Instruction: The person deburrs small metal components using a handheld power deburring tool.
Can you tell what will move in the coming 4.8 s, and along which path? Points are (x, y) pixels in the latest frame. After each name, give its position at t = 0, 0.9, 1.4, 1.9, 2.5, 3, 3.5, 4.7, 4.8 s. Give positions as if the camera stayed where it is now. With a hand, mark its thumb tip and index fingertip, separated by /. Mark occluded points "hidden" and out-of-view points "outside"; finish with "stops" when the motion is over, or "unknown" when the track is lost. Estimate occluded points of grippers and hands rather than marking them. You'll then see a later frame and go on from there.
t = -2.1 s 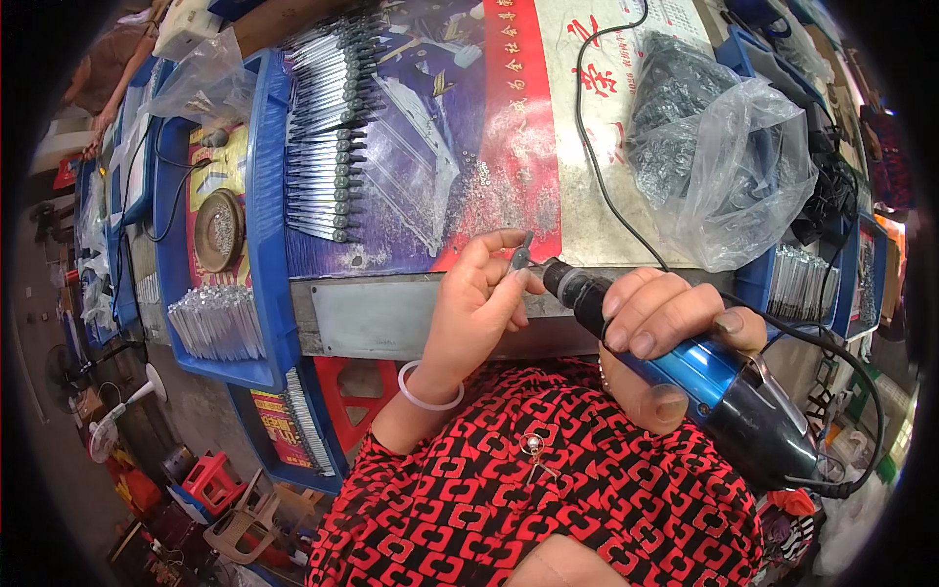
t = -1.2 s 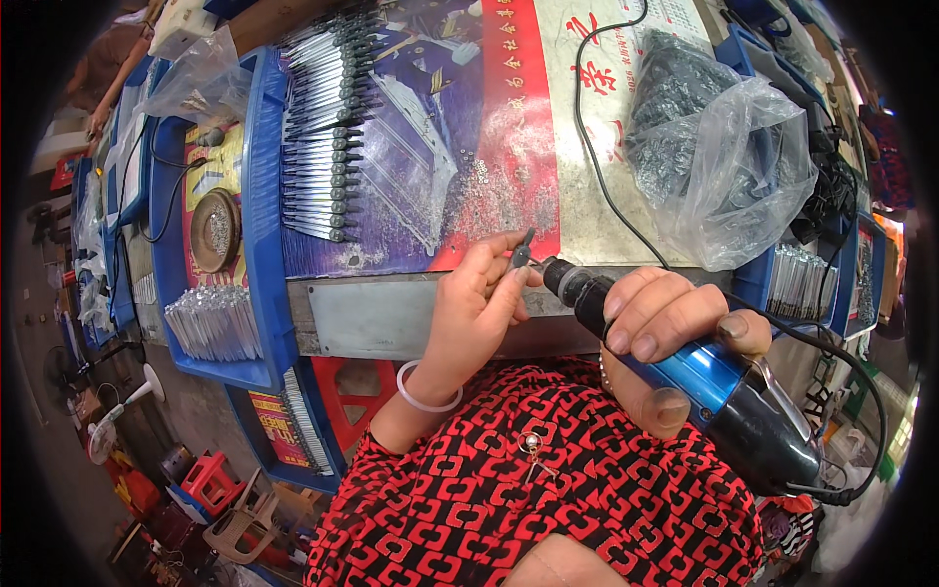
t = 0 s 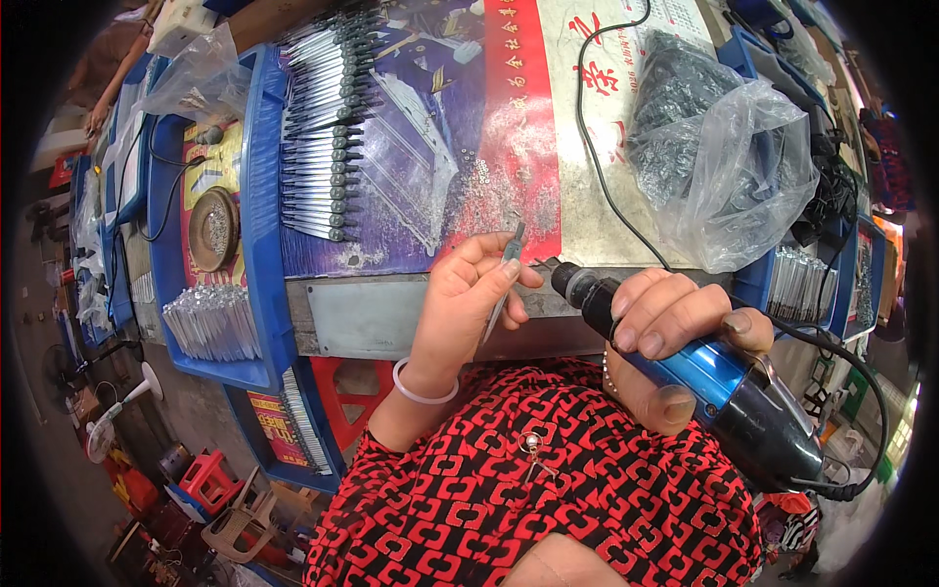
blue and black corded power tool: (698, 370) (697, 373) (687, 373) (687, 365) (687, 355) (697, 356) (702, 367) (673, 254) (646, 223)
silver metal compass legs: (497, 301) (499, 303) (505, 290) (506, 291) (508, 291) (495, 302) (498, 299) (480, 318) (481, 318)
gray plastic compass head cap: (514, 247) (513, 247) (519, 252) (521, 252) (526, 252) (510, 248) (510, 259) (487, 264) (488, 264)
left hand: (512, 261)/(515, 237) (515, 263)/(516, 237) (520, 273)/(517, 239) (521, 274)/(519, 238) (522, 269)/(513, 227) (508, 263)/(513, 236) (504, 274)/(513, 243) (466, 272)/(513, 258) (467, 272)/(515, 260)

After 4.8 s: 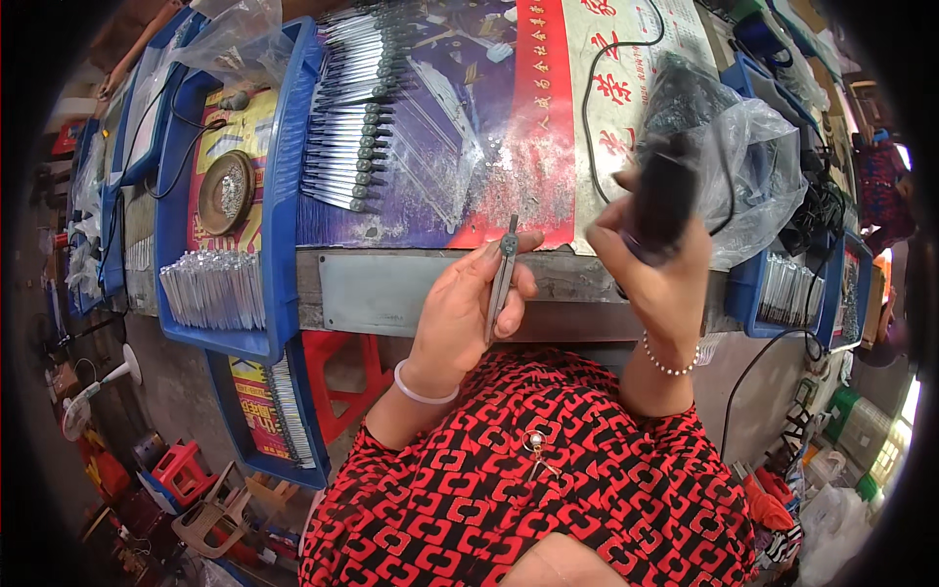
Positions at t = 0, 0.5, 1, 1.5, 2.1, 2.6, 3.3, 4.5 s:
blue and black corded power tool: (659, 205) (582, 160) (602, 166) stops
silver metal compass legs: (499, 292) (509, 315) (534, 323) (545, 324) (546, 329) (554, 331) (524, 307) (500, 329)
gray plastic compass head cap: (509, 241) (523, 275) (553, 288) (564, 285) (565, 291) (688, 275) hidden hidden
left hand: (490, 245)/(533, 240) (499, 270)/(553, 290) (530, 276)/(568, 308) (543, 275)/(579, 309) (543, 283)/(576, 318) (554, 298)/(584, 329) (515, 264)/(549, 292) (501, 287)/(529, 314)
right hand: (597, 230)/(622, 186) (561, 181)/(599, 150) (557, 270)/(544, 267) (575, 256)/(561, 268) (579, 268)/(563, 277) (718, 260)/(698, 261) (843, 106)/(840, 106) (749, 117)/(749, 110)

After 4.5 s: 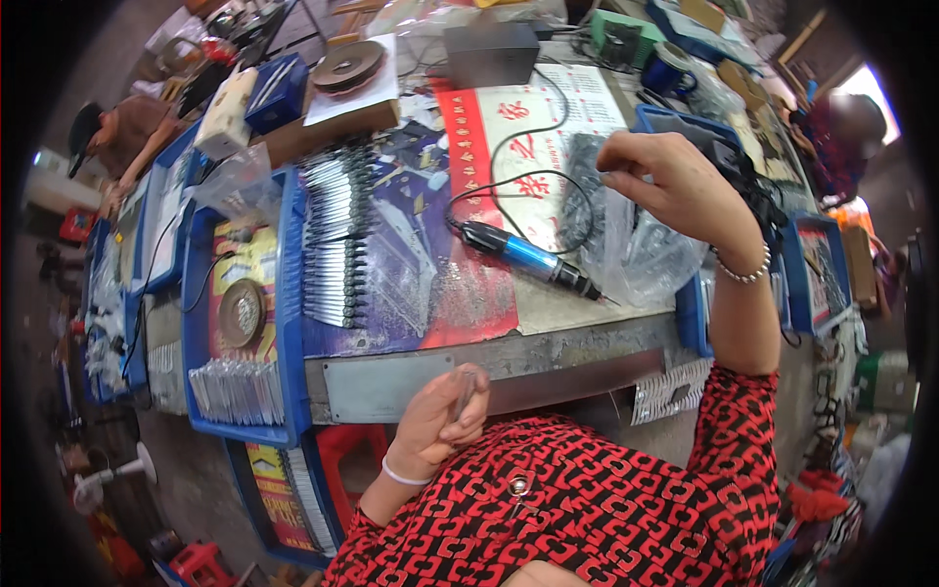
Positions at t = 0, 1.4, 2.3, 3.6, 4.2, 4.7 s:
silver metal compass legs: (462, 399) (498, 392) (498, 398) (500, 390) (491, 390) (481, 393)
gray plastic compass head cap: hidden (574, 318) (521, 357) (512, 359) (498, 363) (486, 365)
left hand: (458, 368)/(482, 385) (495, 360)/(521, 383) (490, 367)/(517, 388) (493, 361)/(521, 384) (479, 358)/(509, 377) (468, 360)/(494, 377)
right hand: (617, 179)/(619, 171) (587, 314)/(581, 302) (532, 328)/(521, 342) (529, 336)/(509, 345) (506, 338)/(489, 351) (487, 344)/(481, 357)

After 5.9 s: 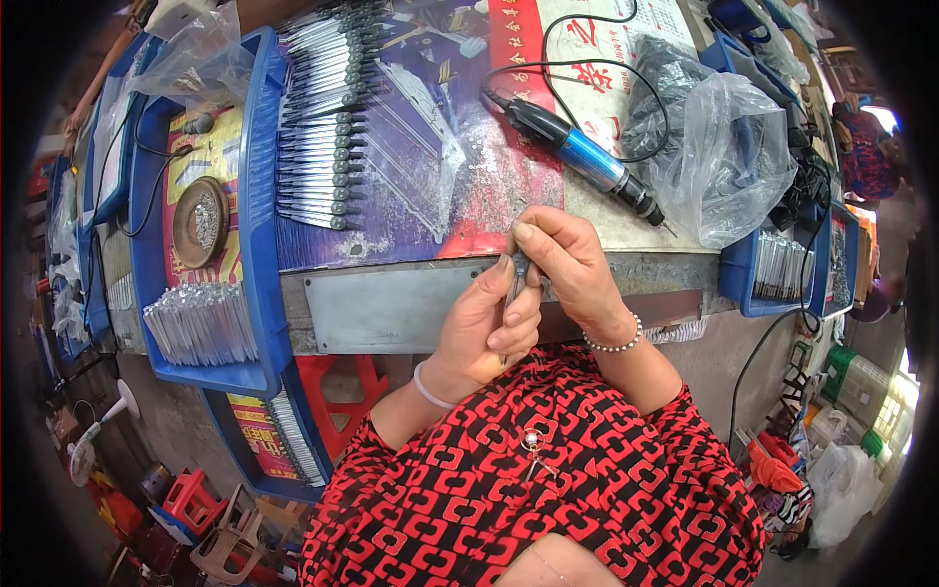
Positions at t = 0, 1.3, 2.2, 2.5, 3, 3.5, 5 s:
silver metal compass legs: (512, 299) (488, 309) (504, 309) (513, 326) (482, 329) (471, 321) (488, 352)
gray plastic compass head cap: (519, 261) (493, 264) (511, 274) (522, 300) (489, 295) (477, 283) (498, 307)
left hand: (496, 258)/(531, 281) (467, 263)/(503, 274) (489, 277)/(512, 272) (502, 298)/(527, 301) (470, 293)/(502, 303) (454, 281)/(494, 280) (484, 303)/(516, 307)
right hand: (521, 228)/(513, 251) (522, 274)/(524, 263) (523, 286)/(532, 276) (528, 306)/(520, 290) (526, 232)/(519, 219) (512, 298)/(516, 283) outside

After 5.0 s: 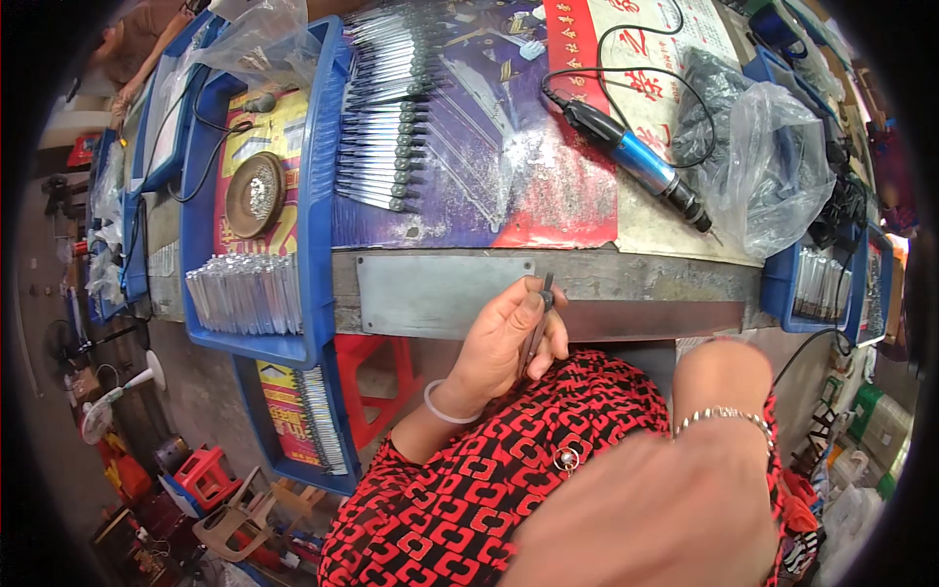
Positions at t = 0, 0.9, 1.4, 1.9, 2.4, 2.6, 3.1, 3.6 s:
blue and black corded power tool: (640, 160) (633, 154) (704, 167) (753, 238) (698, 252) (681, 246) (716, 325) (736, 333)
silver metal compass legs: (533, 340) (486, 324) (483, 317) (487, 313) (520, 310) (518, 308) (530, 300) (527, 302)
gray plastic compass head cap: (546, 296) (488, 296) (472, 276) (476, 267) (526, 279) (522, 276) (537, 267) (531, 269)
left hand: (532, 290)/(563, 298) (469, 281)/(512, 290) (461, 254)/(522, 233) (468, 259)/(507, 234) (505, 273)/(536, 284) (506, 275)/(533, 283) (522, 260)/(554, 258) (511, 262)/(543, 273)
right hand: outside (636, 181)/(651, 132) (681, 209)/(698, 145) (742, 237)/(744, 171) (675, 273)/(716, 196) (640, 253)/(687, 186) (722, 405)/(783, 288) (729, 409)/(809, 305)

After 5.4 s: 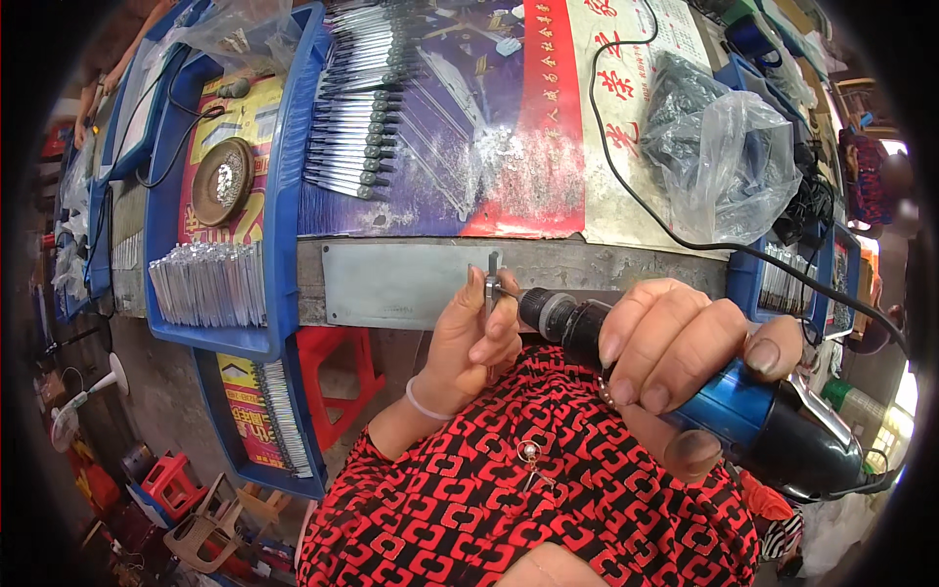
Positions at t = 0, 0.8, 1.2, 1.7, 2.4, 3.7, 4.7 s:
blue and black corded power tool: (712, 393) (717, 468) (724, 419) (696, 390) (589, 308) (601, 413) (585, 399)
silver metal compass legs: (489, 311) (497, 335) (487, 366) (515, 366) (521, 359) (521, 351) (525, 351)
gray plastic compass head cap: (493, 276) (495, 299) (492, 343) (520, 340) (521, 331) (526, 326) (530, 328)
left hand: (463, 268)/(508, 284) (468, 292)/(507, 308) (493, 347)/(491, 347) (525, 351)/(524, 341) (522, 340)/(525, 340) (530, 336)/(543, 350) (534, 338)/(547, 356)
right hand: (690, 479)/(774, 361) (692, 536)/(780, 463) (717, 473)/(777, 391) (641, 411)/(687, 356) (555, 350)/(554, 299) (584, 461)/(615, 407) (577, 455)/(585, 412)

